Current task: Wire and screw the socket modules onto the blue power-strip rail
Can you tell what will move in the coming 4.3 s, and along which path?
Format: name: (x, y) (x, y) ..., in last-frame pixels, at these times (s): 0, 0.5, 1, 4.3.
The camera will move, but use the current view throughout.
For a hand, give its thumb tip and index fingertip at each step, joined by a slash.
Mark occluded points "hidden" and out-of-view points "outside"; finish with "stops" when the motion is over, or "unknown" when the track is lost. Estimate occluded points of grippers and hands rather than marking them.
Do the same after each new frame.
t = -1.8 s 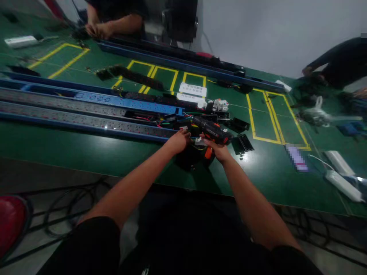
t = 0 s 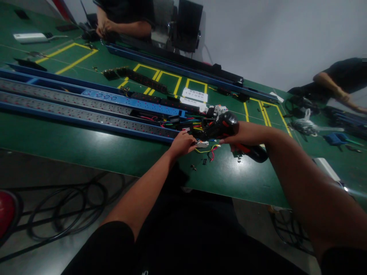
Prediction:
black and orange cordless drill: (231, 131) (222, 125) (220, 124) hidden
right hand: (220, 144)/(221, 140) (214, 139)/(218, 134) (212, 139)/(216, 134) unknown

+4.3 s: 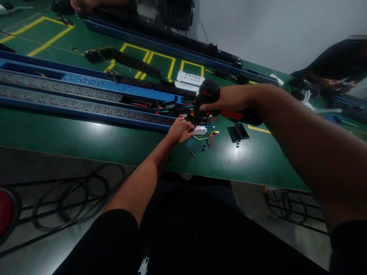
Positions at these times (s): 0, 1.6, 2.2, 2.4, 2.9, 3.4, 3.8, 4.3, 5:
black and orange cordless drill: hidden (217, 103) hidden hidden (275, 154) (245, 167) (243, 161) (246, 159) (262, 163)

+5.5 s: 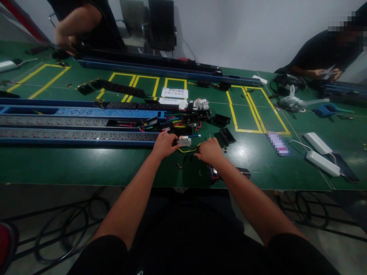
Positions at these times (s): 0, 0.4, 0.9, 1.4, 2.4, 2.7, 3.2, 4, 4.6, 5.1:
short red wire: (199, 152) (207, 139) (204, 137) (199, 138) (197, 140) (197, 140) (197, 141) (200, 143) stops
left hand: (181, 145)/(178, 141) (181, 145)/(177, 141) (180, 146)/(177, 142) (178, 145)/(175, 142) (179, 146)/(176, 142) (184, 146)/(183, 141) (191, 144)/(190, 143) (191, 147)/(190, 144) (186, 147)/(184, 140) (180, 148)/(178, 142)
right hand: (197, 151)/(204, 149) (205, 141)/(211, 149) (197, 140)/(196, 141) (193, 142)/(193, 142) (193, 141)/(192, 139) (192, 142)/(194, 141) (193, 143)/(195, 141) (205, 146)/(204, 145) (219, 159)/(218, 155) (221, 158)/(219, 153)

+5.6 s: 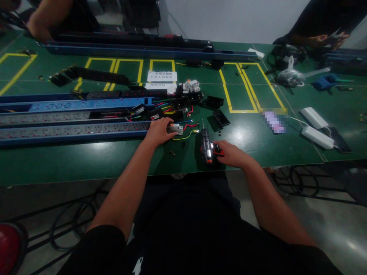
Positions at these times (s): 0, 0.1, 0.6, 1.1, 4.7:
black and orange cordless drill: (210, 150) (210, 150) (213, 149) (224, 139) (179, 105)
left hand: (177, 133)/(174, 122) (179, 131)/(177, 120) (187, 130)/(183, 129) (187, 134)/(184, 132) (186, 130)/(182, 130)
right hand: (220, 157)/(212, 143) (219, 157)/(212, 143) (218, 157)/(213, 143) (221, 146)/(223, 141) (174, 117)/(188, 112)

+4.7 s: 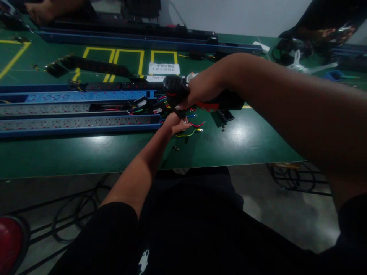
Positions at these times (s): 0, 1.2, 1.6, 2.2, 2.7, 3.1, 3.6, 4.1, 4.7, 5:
black and orange cordless drill: (189, 94) (195, 93) (201, 98) (210, 105) (232, 145) (221, 145) stops
black plastic cover: (225, 115) (225, 115) (225, 115) (225, 115) (225, 115) (225, 115) (225, 115) (225, 107) (214, 120) (218, 121)

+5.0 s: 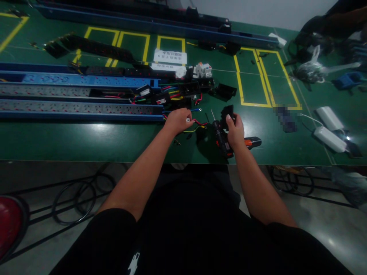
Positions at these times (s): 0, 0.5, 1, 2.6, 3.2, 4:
black plastic cover: (228, 116) (249, 118) (241, 132) (220, 136) (220, 132) (216, 134)
left hand: (194, 121)/(189, 120) (194, 121)/(189, 120) (194, 121)/(190, 120) (193, 126)/(188, 123) stops
right hand: (228, 115)/(228, 114) (253, 116)/(251, 112) (240, 127)/(230, 118) (216, 137)/(217, 128) (220, 133)/(219, 126) (217, 135)/(215, 127)

